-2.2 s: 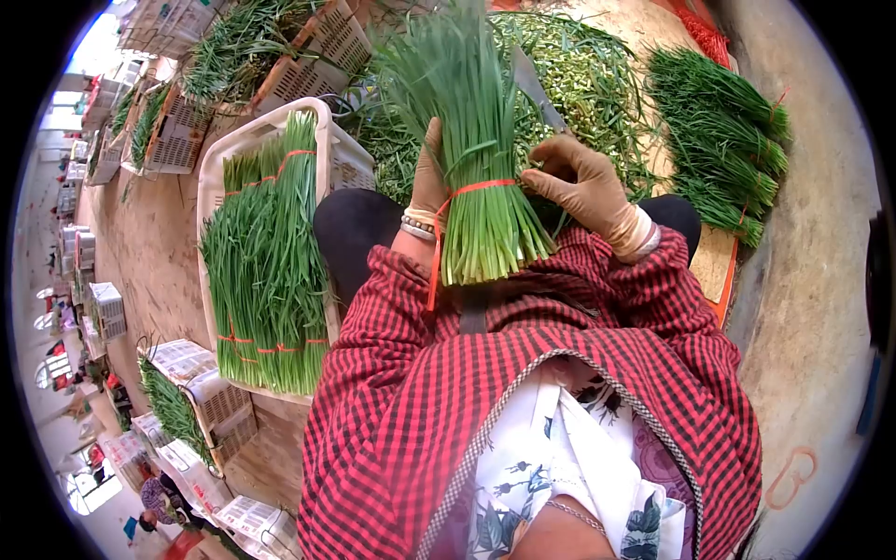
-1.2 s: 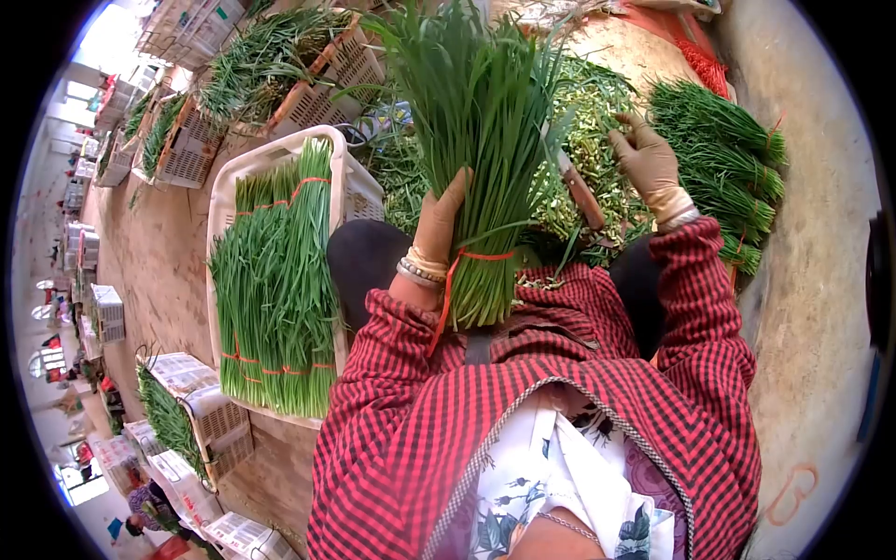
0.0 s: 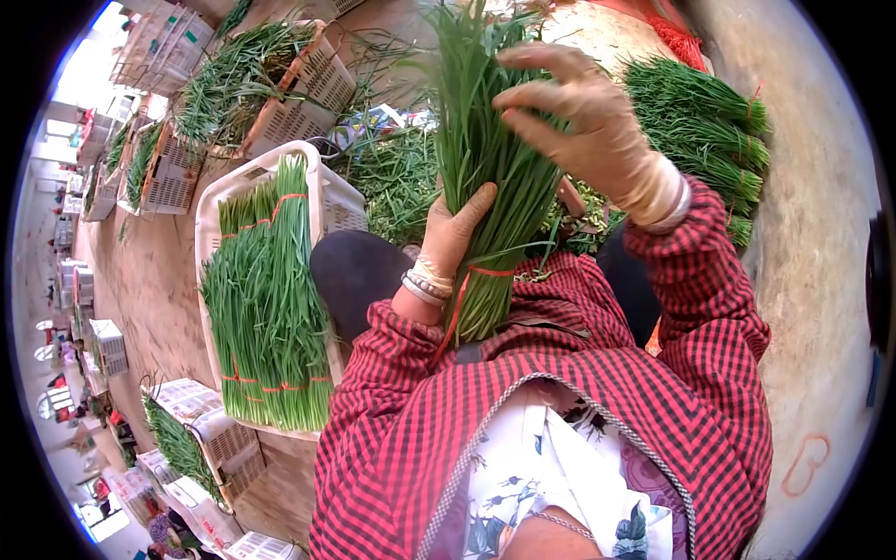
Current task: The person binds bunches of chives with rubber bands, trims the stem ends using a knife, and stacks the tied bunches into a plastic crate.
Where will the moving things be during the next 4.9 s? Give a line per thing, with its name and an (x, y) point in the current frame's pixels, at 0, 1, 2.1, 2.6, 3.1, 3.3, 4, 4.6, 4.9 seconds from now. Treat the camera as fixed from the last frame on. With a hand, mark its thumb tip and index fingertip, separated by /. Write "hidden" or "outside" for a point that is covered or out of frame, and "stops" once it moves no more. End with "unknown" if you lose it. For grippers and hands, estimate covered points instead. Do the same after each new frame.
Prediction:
chive bunch tied with red band: (493, 189) (503, 189) (503, 188) (475, 205) (447, 184) (404, 161) (557, 117) (464, 181) (460, 176)
left hand: (488, 189)/(490, 174) (495, 193)/(498, 180) (490, 191)/(493, 177) (437, 170)/(468, 171) (404, 167)/(438, 154) (372, 166)/(400, 133) (344, 145)/(313, 124) (436, 181)/(456, 137) (417, 171)/(440, 137)
right hand: (521, 105)/(508, 92) (518, 109)/(508, 99) (502, 126)/(515, 119) (585, 66)/(581, 72) (483, 175)/(474, 144) (548, 167)/(544, 148) (587, 114)/(594, 81) (478, 242)/(471, 149) (468, 226)/(478, 160)

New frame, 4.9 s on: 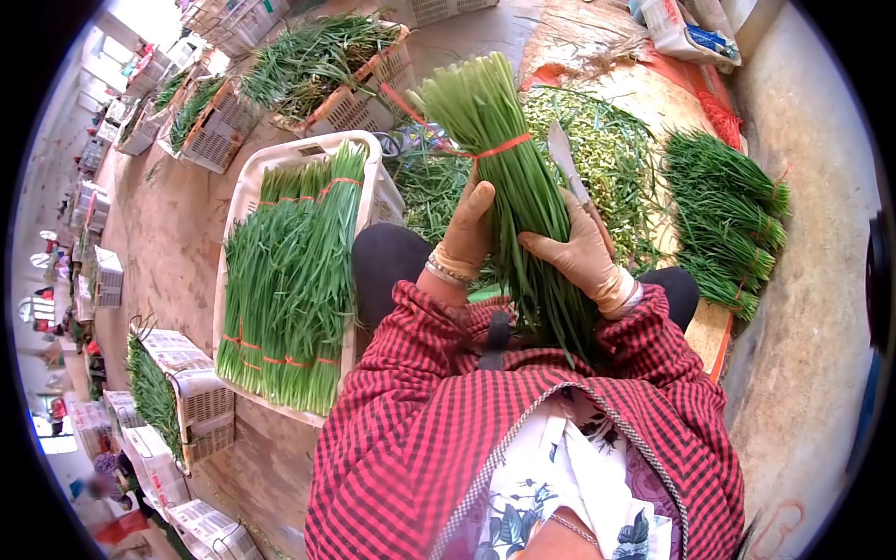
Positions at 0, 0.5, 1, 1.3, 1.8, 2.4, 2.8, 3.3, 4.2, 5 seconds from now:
chive bunch tied with red band: (525, 196) (529, 229) (515, 225) (509, 233) (510, 225) (514, 228) (509, 225) (502, 221) (503, 225) (473, 209)
left hand: (495, 180)/(516, 158) (540, 208)/(530, 174) (514, 215)/(525, 182) (461, 196)/(516, 185) (522, 202)/(493, 158) (529, 211)/(489, 172) (523, 211)/(473, 169) (527, 220)/(468, 166) (529, 218)/(479, 163) (438, 186)/(456, 161)
right hand: (523, 240)/(539, 188) (512, 145)/(517, 109) (593, 53)/(598, 47) (515, 162)/(509, 144) (475, 158)/(487, 111) (519, 126)/(509, 106) (531, 63)/(530, 53) (494, 128)/(498, 111) (481, 123)/(486, 116) (535, 135)/(535, 104)

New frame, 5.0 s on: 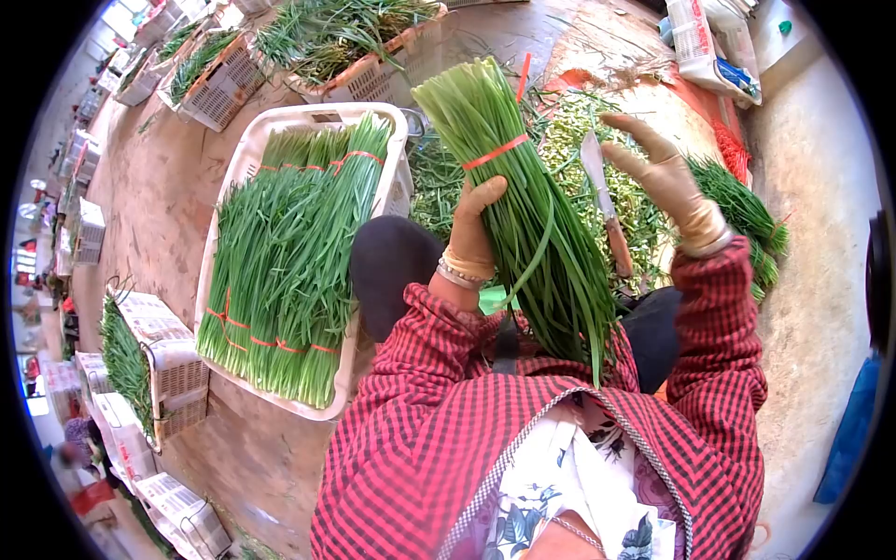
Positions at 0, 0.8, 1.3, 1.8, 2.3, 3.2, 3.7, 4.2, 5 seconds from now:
chive bunch tied with red band: (529, 210) (542, 225) (527, 220) (537, 187) (468, 178) (366, 223) (134, 244) (311, 205) (331, 199)
left hand: (500, 179)/(516, 155) (537, 202)/(531, 165) (462, 162)/(522, 155) (556, 187)/(533, 156) (453, 148)/(463, 134) (263, 225)/(275, 179) (126, 221)/(114, 206) (307, 178)/(286, 163) (345, 157)/(320, 150)
right hand: (604, 148)/(605, 116) (599, 22)/(592, 24) (547, 209)/(554, 141) (536, 225)/(564, 161) (577, 282)/(563, 244) (582, 271)/(573, 259) (554, 284)/(547, 271) (535, 283)/(532, 269) (519, 284)/(518, 273)

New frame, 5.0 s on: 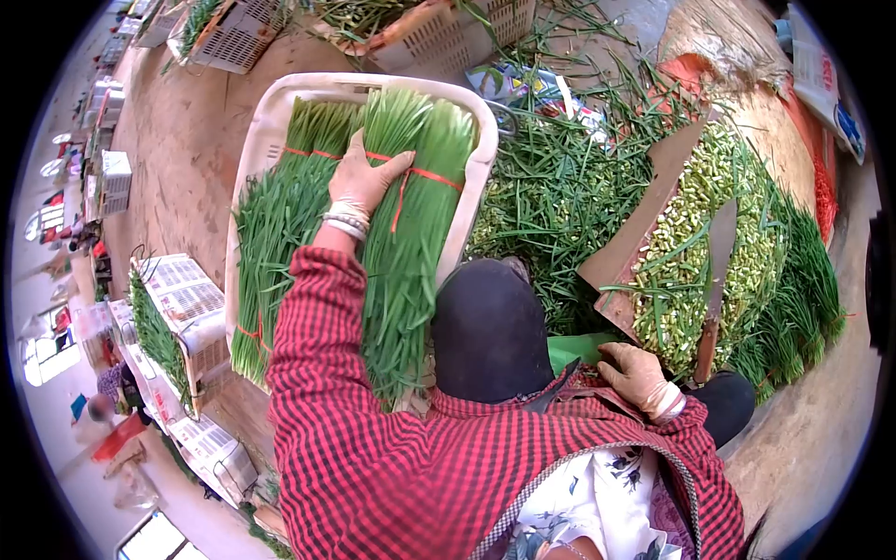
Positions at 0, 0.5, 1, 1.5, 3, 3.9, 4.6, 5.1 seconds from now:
chive bunch tied with red band: (389, 217) (380, 243) (384, 250) stops
chive bunch tied with red band: (751, 370) (751, 370) (751, 370) (751, 370) (795, 508) (632, 277) (633, 275) (641, 277)
knife with wooden handle: (717, 291) (717, 291) (717, 291) (717, 291) (724, 298) (744, 359) (734, 349) (712, 277)
left hand: (409, 159)/(372, 135) (385, 164)/(336, 131) (355, 303)/(323, 251) (651, 283)/(616, 270) unknown
right hand: (602, 367)/(603, 347) (716, 397)/(722, 376) (667, 449)/(662, 450) (736, 380)/(728, 387) (702, 347)/(714, 333) (717, 402)/(729, 387) (712, 402)/(724, 396) (697, 324)/(704, 312)

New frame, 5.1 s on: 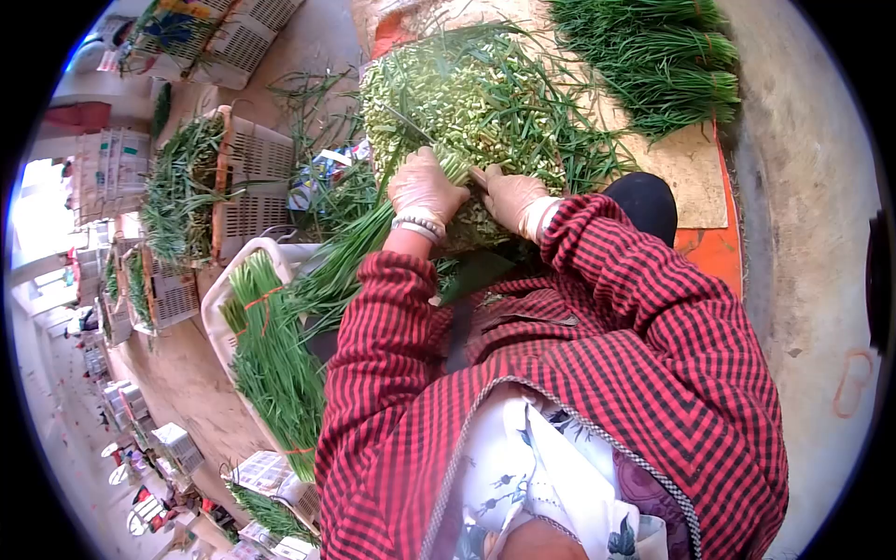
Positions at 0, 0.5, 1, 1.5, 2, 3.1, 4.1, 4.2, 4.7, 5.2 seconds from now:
chive bunch tied with red band: (364, 238) (358, 252) (370, 220) (393, 245) (345, 294) (329, 260) (379, 252) (381, 255) (391, 254) (398, 253)
knife with wooden handle: (448, 157) (416, 165) (410, 212) (400, 327) stops
left hand: (463, 191)/(427, 164) (453, 201)/(421, 168) (450, 289)/(448, 226) (390, 276)/(428, 253) (298, 276)/(316, 243) (313, 267)/(313, 238) (321, 253)/(341, 224) (323, 252)/(344, 225) (344, 259)/(358, 233) (345, 260)/(375, 227)
right hand: (487, 194)/(493, 176) (487, 195)/(493, 174) (472, 166)/(450, 183) (474, 256)/(454, 220) (431, 335)/(417, 315) (378, 276)/(369, 188) (485, 194)/(481, 194) (456, 234)/(451, 228) (388, 174)/(381, 153) (386, 144)/(379, 114)

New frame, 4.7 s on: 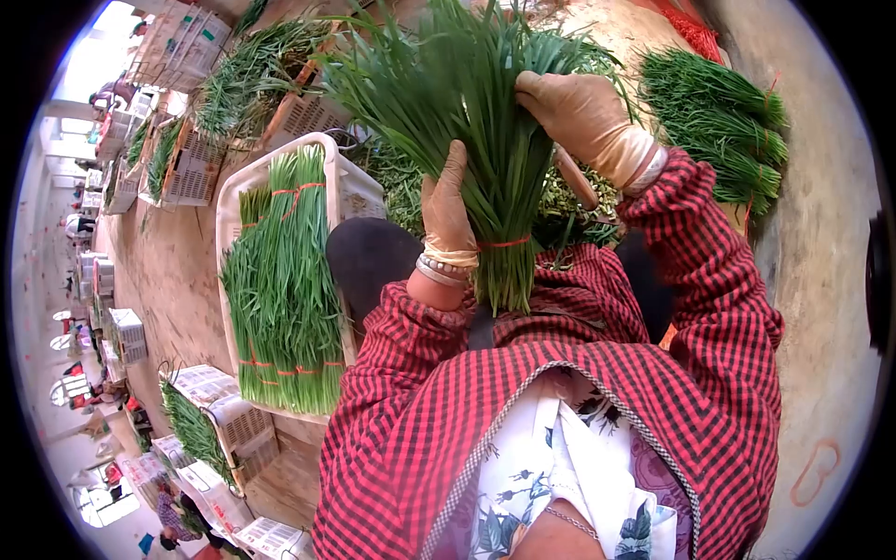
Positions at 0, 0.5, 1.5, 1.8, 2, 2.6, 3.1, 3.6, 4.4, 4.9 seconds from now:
chive bunch tied with red band: (490, 161) (493, 165) (502, 128) (510, 151) (472, 167) (439, 184) (446, 178) (482, 189) (459, 200) (465, 202)
left hand: (451, 143)/(464, 135) (445, 149)/(482, 137) (463, 103)/(464, 86) (461, 156)/(490, 157) (441, 132)/(475, 124) (396, 146)/(430, 128) (401, 149)/(427, 133) (413, 151)/(442, 139) (404, 168)/(434, 153) (408, 169)/(440, 155)
right hand: (523, 96)/(520, 81) (547, 66)/(548, 45) (510, 197)/(507, 163) (535, 199)/(506, 194) (512, 206)/(499, 186) (523, 209)/(517, 200) (467, 204)/(490, 136) (551, 91)/(552, 93) (474, 178)/(476, 160) (509, 152)/(512, 154)

